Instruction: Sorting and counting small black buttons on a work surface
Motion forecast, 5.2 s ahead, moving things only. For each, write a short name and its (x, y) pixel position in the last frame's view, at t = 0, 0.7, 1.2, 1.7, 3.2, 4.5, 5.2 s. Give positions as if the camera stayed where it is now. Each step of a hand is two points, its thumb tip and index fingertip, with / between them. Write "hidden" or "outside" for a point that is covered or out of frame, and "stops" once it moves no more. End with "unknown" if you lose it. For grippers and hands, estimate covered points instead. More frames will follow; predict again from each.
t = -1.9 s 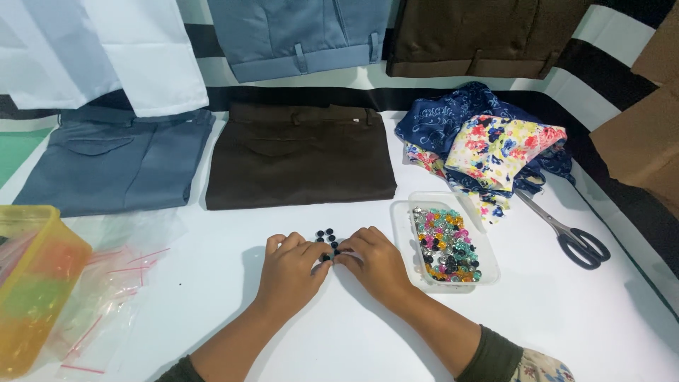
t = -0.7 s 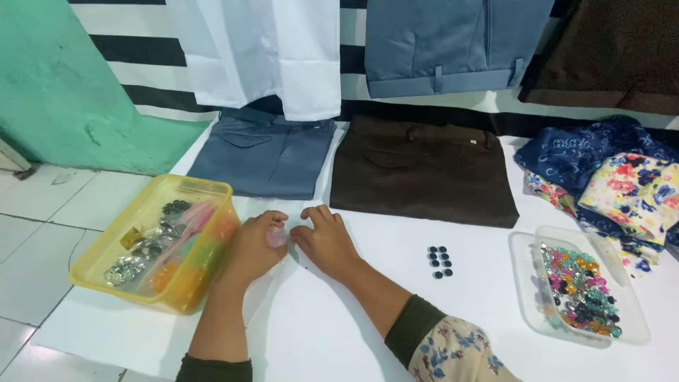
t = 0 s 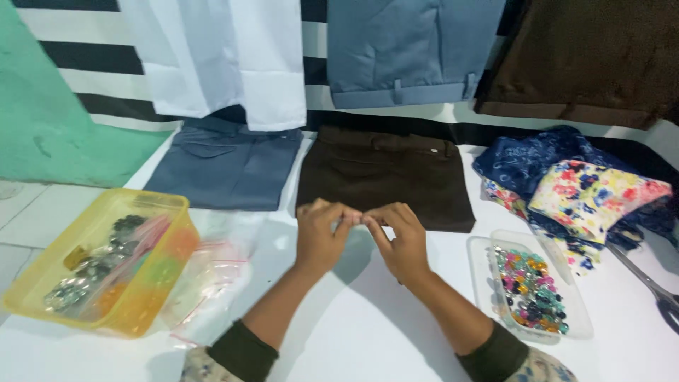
small clear zip bag: (358, 222) (368, 239) stops
left hand: (356, 217)/(356, 222) (364, 250)/(363, 234) (380, 254)/(384, 224) (380, 253)/(381, 229) (386, 249)/(370, 211) stops
right hand: (364, 219)/(365, 220) (372, 237)/(375, 241) (376, 246)/(379, 233) (374, 239)/(378, 233) (395, 234)/(392, 225) (391, 238)/(391, 234) (396, 243)/(393, 237)

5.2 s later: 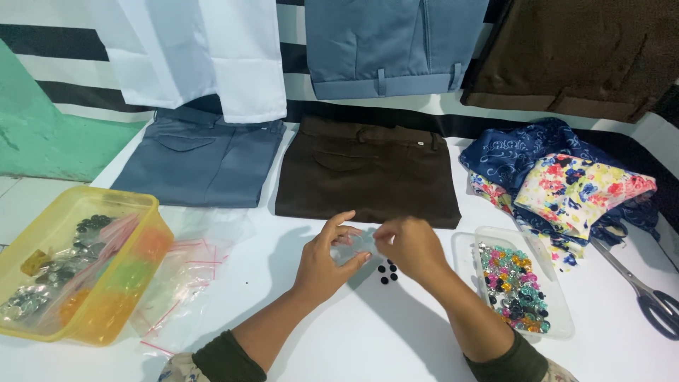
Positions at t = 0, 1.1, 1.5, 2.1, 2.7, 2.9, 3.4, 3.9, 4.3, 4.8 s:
small clear zip bag: (353, 247) (350, 249) (350, 249) (350, 248) (351, 248) (351, 247) (345, 248) (335, 242) (348, 250) (346, 255)
small black button: (390, 261) (390, 261) (390, 261) (390, 261) (378, 236) (374, 228) hidden hidden hidden hidden
small black button: (384, 280) (384, 280) (384, 280) (384, 280) (384, 280) (384, 280) (384, 280) (374, 254) (365, 229) hidden
left hand: (368, 256)/(354, 214) (367, 255)/(353, 214) (367, 255)/(354, 214) (371, 258)/(358, 215) (370, 255)/(357, 215) (373, 255)/(358, 214) (364, 246)/(349, 210) (351, 234)/(332, 201) (372, 251)/(349, 206) (366, 247)/(347, 206)
right hand: (381, 245)/(378, 239) (388, 262)/(380, 263) (384, 262)/(379, 261) (374, 235)/(373, 226) (391, 251)/(388, 252) (375, 233)/(375, 225) (384, 247)/(381, 242) (387, 274)/(381, 274) (370, 237)/(364, 226) (392, 259)/(394, 260)

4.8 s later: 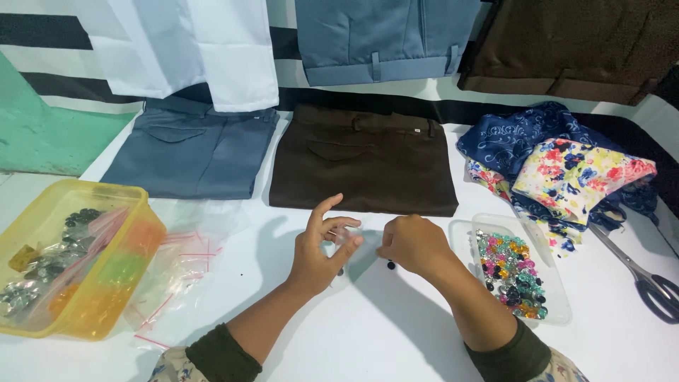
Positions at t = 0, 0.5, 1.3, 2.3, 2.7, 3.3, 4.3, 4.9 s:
small clear zip bag: (341, 248) (346, 243) (346, 251) (347, 253) (354, 242) (346, 234) (68, 230) (79, 244)
left hand: (360, 239)/(340, 198) (365, 243)/(341, 197) (358, 236)/(340, 196) (350, 233)/(338, 195) (347, 228)/(339, 200) (366, 246)/(361, 224) (48, 243)/(4, 214) (73, 219)/(76, 220)
right hand: (388, 251)/(389, 252) (382, 228)/(378, 221) (398, 268)/(394, 261) (359, 242)/(354, 233) (365, 225)/(358, 225) (358, 231)/(355, 215) (117, 230)/(100, 215) (106, 240)/(118, 241)

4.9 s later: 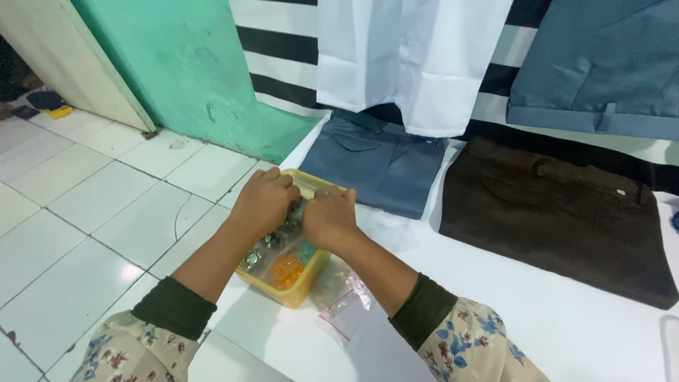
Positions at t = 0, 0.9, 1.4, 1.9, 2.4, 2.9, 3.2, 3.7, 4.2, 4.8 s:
left hand: (291, 197)/(291, 198) (367, 188)/(382, 188) (636, 322)/(651, 328) outside outside outside outside outside outside outside
right hand: (311, 221)/(316, 224) (485, 290)/(476, 275) outside outside outside outside outside outside outside outside

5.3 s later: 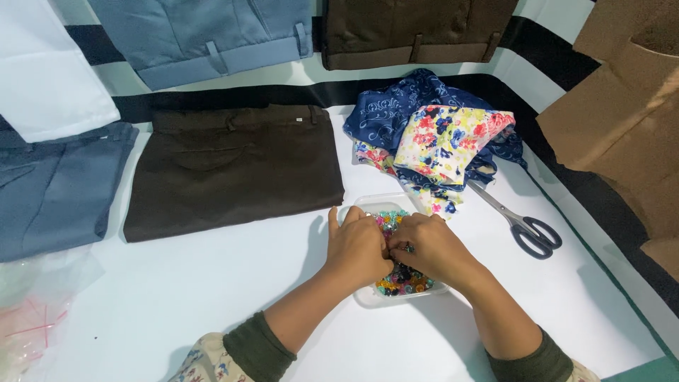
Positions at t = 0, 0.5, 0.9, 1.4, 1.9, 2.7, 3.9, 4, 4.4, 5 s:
small black button: hidden hidden (320, 239) (250, 260) stops
small black button: hidden hidden hidden hidden hidden hidden (381, 245) (369, 245) (269, 258) (243, 270)
small black button: hidden hidden hidden hidden hidden hidden hidden hidden (308, 262) (260, 267)
left hand: (385, 262)/(380, 256) (385, 256)/(380, 251) (316, 244)/(314, 239) (247, 269)/(247, 262) (244, 271)/(249, 254) (394, 272)/(395, 267) (382, 250)/(385, 242) (371, 254)/(373, 244) (268, 266)/(268, 246) (241, 279)/(242, 258)
right hand: (394, 252)/(391, 248) (395, 247)/(390, 243) (383, 230)/(377, 225) (270, 258)/(269, 258) (264, 262)/(261, 258) (419, 268)/(410, 258) (404, 256)/(395, 244) (399, 249)/(393, 238) (318, 269)/(305, 263) (265, 274)/(252, 245)

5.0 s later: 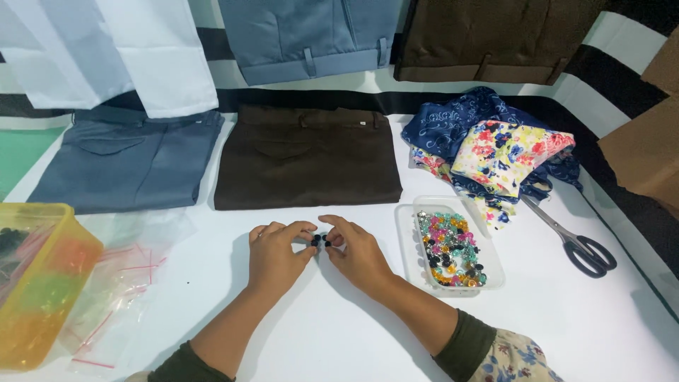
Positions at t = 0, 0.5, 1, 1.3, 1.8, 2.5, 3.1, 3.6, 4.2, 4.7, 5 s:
small black button: hidden hidden hidden hidden hidden hidden (452, 223) (353, 262) (327, 247) stops
left hand: (311, 251)/(314, 233) (312, 251)/(313, 229) (372, 267)/(376, 255) (442, 256)/(442, 251) (441, 244)/(445, 244) (439, 241)/(441, 242) (443, 231)/(434, 226) (315, 249)/(310, 253) (312, 252)/(310, 251) (311, 254)/(310, 252) (315, 251)/(312, 246)
right hand: (331, 250)/(324, 223) (330, 250)/(321, 223) (409, 233)/(402, 224) (463, 232)/(456, 229) (459, 247)/(459, 237) (460, 241)/(460, 239) (464, 225)/(458, 221) (353, 263)/(356, 255) (330, 253)/(328, 242) stops

